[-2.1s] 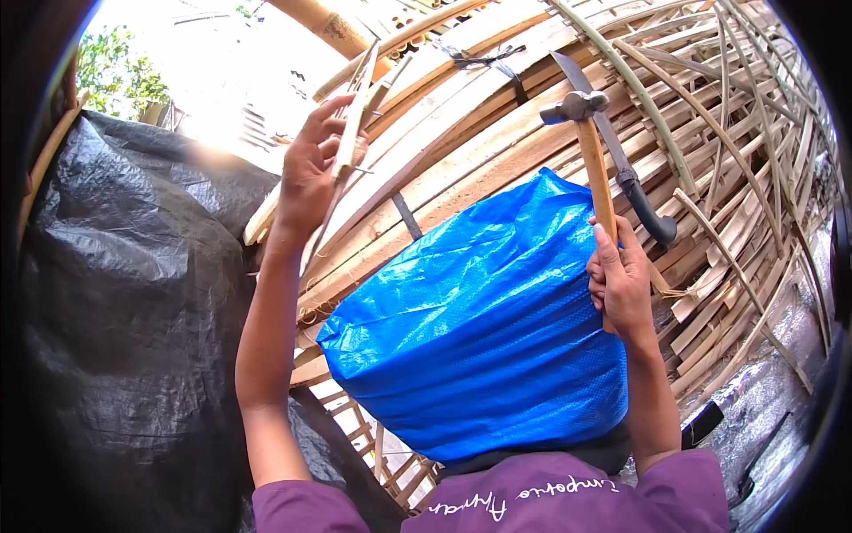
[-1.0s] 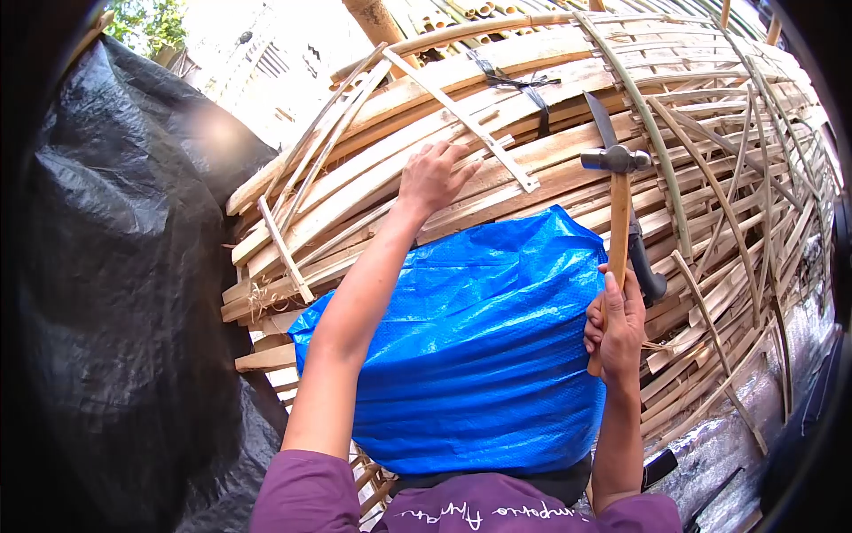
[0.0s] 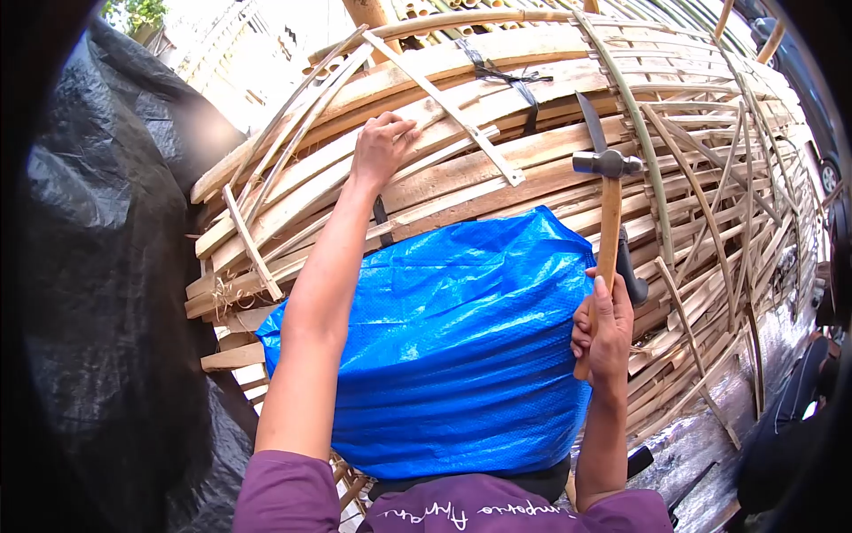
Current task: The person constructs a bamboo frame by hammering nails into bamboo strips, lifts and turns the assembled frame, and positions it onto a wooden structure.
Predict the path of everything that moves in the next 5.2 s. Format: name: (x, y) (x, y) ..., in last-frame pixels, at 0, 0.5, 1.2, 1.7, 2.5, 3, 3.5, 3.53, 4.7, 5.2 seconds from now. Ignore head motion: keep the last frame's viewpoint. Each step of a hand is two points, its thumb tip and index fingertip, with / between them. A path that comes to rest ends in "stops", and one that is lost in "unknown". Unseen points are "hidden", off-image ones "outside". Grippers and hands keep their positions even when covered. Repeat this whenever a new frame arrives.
hammer with wooden handle: (608, 233) (610, 235) (610, 242) (636, 287) (644, 396) stops
small metal nail: hidden hidden hidden hidden hidden hidden (437, 313) (437, 312) (462, 291) (449, 269)
left hand: (420, 134)/(414, 124) (419, 135)/(412, 127) (427, 297)/(432, 282) (408, 300)/(415, 291) (417, 306)/(424, 299) (427, 310)/(433, 303) (431, 316)/(438, 309) (431, 316)/(438, 309) (460, 302)/(463, 280) (443, 278)/(443, 266)
right hand: (603, 279)/(587, 273) (603, 279)/(588, 272) (586, 294)/(588, 280) (622, 349)/(630, 331) (677, 429)/(682, 427) (671, 460)/(674, 461) (690, 471)/(693, 472) (696, 463)/(701, 463) (630, 332)/(645, 308) (636, 412)/(662, 409)

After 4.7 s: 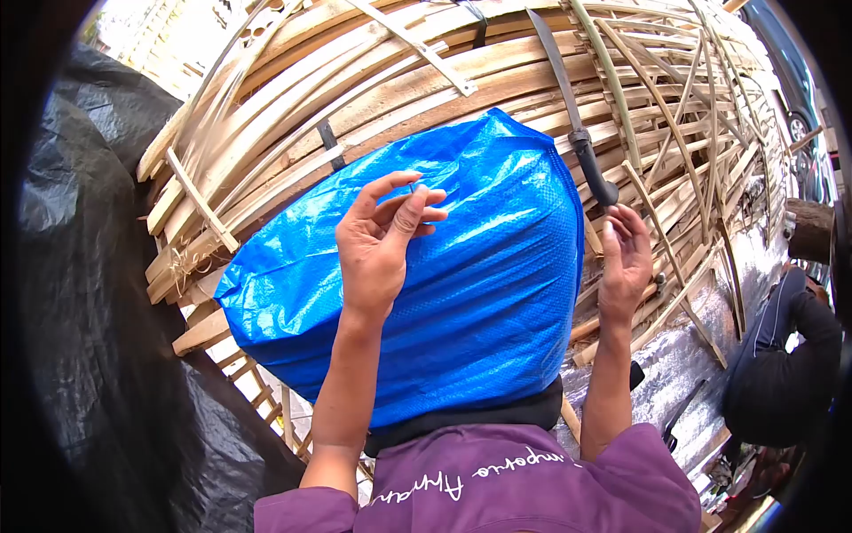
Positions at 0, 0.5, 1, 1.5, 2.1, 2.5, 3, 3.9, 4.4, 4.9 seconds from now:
hammer with wooden handle: (647, 292) (647, 292) (619, 312) (658, 314) (611, 100) (522, 26) (467, 13) (440, 7) (418, 14) (419, 23)
small metal nail: (421, 185) (405, 172) (379, 174) (387, 106) (387, 13) (387, 17) (388, 15) (389, 19) stops
left hand: (420, 196)/(420, 175) (399, 181)/(397, 170) (361, 174)/(371, 163) (379, 108)/(377, 103) (387, 13)/(384, 13) (388, 17)/(382, 14) (389, 17)/(386, 10) (393, 20)/outside stops
right hand: (608, 228)/(620, 205) (620, 326)/(646, 322) (610, 314)/(625, 317) (649, 314)/(648, 312) (607, 145)/(601, 131) (525, 67)/(526, 62) (477, 44)/(480, 42) (452, 29)/(459, 29) (434, 37)/(444, 40) (432, 44)/(445, 48)

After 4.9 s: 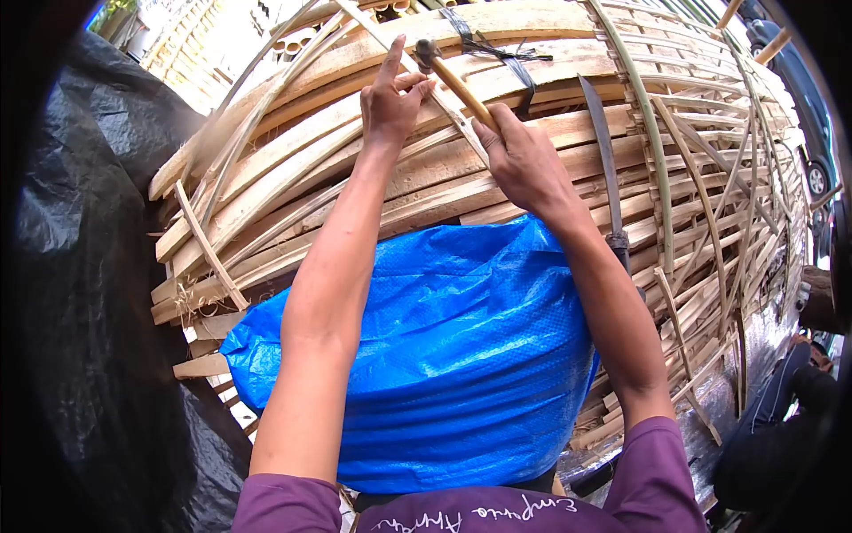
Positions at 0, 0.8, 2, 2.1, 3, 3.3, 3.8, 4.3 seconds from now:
hammer with wooden handle: (465, 95) (495, 92) (466, 76) (458, 100) (456, 92) (458, 93) (472, 90) (463, 91)
left hand: (437, 83)/(397, 35) (455, 105)/(425, 69) (451, 110)/(419, 78) (452, 110)/(418, 79) (446, 105)/(403, 54) (453, 110)/(404, 51) (450, 107)/(399, 58) (446, 98)/(411, 58)
right hand: (478, 124)/(491, 127) (501, 126)/(505, 128) (476, 113)/(483, 117) (470, 130)/(484, 131) (464, 124)/(475, 124) (466, 123)/(480, 124) (467, 117)/(480, 117) (473, 122)/(487, 126)

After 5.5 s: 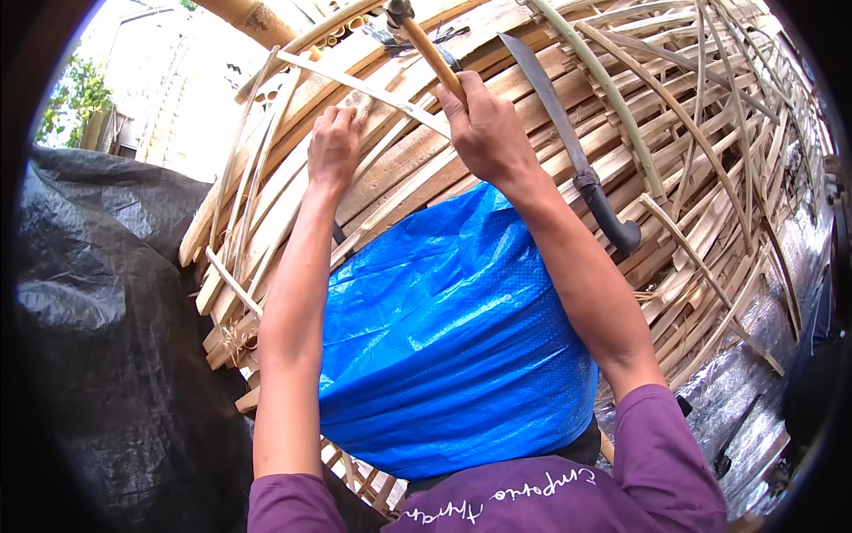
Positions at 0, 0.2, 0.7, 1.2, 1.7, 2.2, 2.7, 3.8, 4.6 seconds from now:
hammer with wooden handle: (435, 61) (432, 61) (426, 70) (383, 93) (380, 80) (384, 84) (391, 77) (392, 87) (400, 87)
left hand: (362, 118)/(354, 111) (361, 113)/(356, 104) (362, 107)/(356, 101) (361, 103)/(359, 81) (357, 101)/(361, 83) (355, 101)/(362, 82) (358, 95)/(358, 80) (349, 103)/(357, 82) (354, 101)/(364, 87)
right hand: (442, 92)/(455, 94) (442, 94)/(452, 94) (435, 99)/(448, 100) (402, 117)/(419, 112) (392, 104)/(408, 99) (402, 99)/(418, 96) (402, 94)/(420, 91) (392, 102)/(410, 98) (413, 111)/(431, 109)

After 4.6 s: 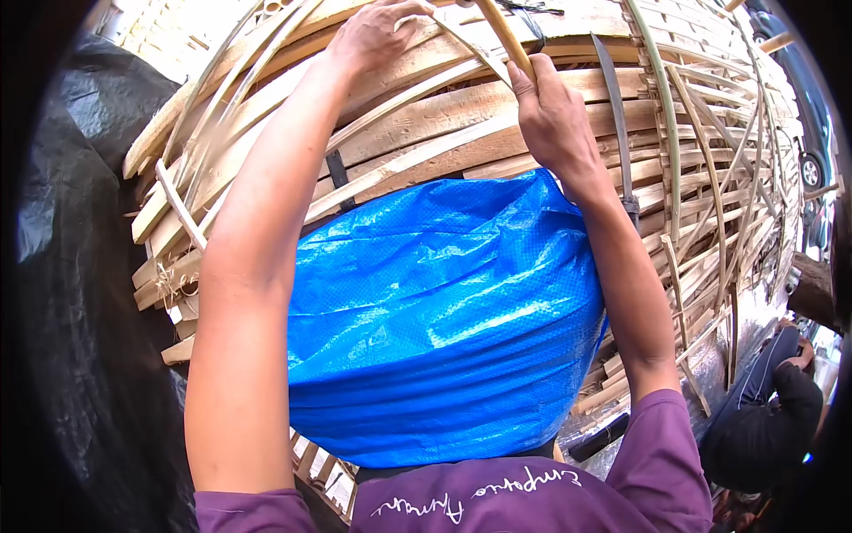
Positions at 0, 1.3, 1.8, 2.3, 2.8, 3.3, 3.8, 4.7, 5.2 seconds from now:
hammer with wooden handle: (505, 35) (492, 37) (483, 43) (492, 19) (487, 35) (523, 17) (544, 17) (573, 96) (558, 108)
nailed bamboo strip frame: (306, 104) (342, 95) (337, 90) (340, 103) (346, 108) (344, 106) (351, 96) (355, 107) (352, 115)
left hand: (412, 26)/(428, 15) (416, 2)/(431, 3) (421, 6)/outside outside outside (431, 0)/outside outside (459, 36)/(461, 24) (463, 46)/(454, 25)
right hand: (511, 68)/(525, 74) (514, 91)/(529, 72) (504, 95)/(525, 80) (501, 56)/(516, 63) (503, 69)/(519, 72) (520, 39)/(535, 44) (549, 57)/(560, 71) (582, 144)/(586, 141) (571, 155)/(578, 147)

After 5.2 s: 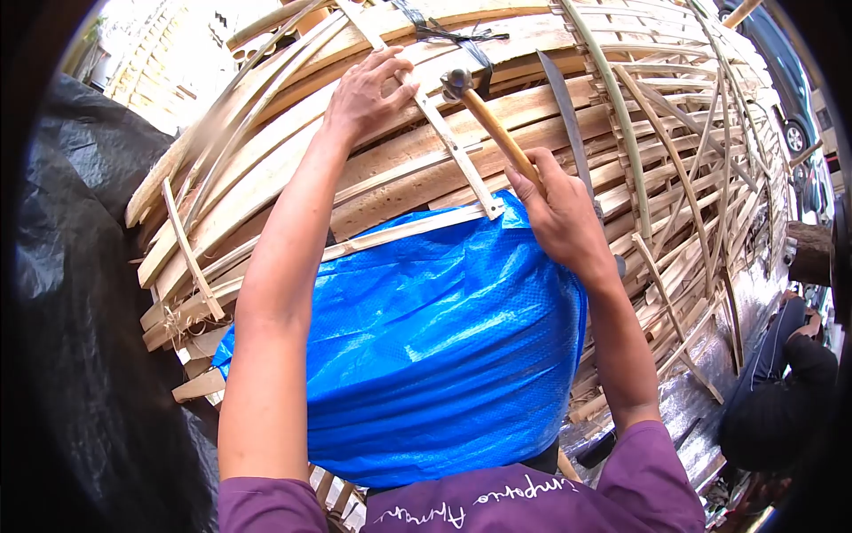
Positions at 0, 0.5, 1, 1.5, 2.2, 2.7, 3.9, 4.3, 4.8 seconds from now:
hammer with wooden handle: (498, 133) (517, 143) (503, 134) (480, 124) (500, 216) (495, 221) (522, 266) (536, 292) (521, 305)
nailed bamboo strip frame: (326, 163) (321, 164) (324, 164) (333, 166) (298, 157) (263, 150) (212, 121) (152, 181) (88, 353)
left hand: (416, 87)/(407, 68) (421, 95)/(409, 79) (415, 72)/(409, 59) (419, 50)/(412, 39) (409, 13)/(359, 45) outside/(282, 8) unknown
right hand: (514, 174)/(523, 165) (530, 185)/(540, 178) (521, 174)/(531, 168) (507, 154)/(515, 145) (521, 259)/(529, 230) (517, 262)/(525, 234) (527, 292)/(551, 281) (533, 303)/(558, 299) (523, 317)/(550, 307)

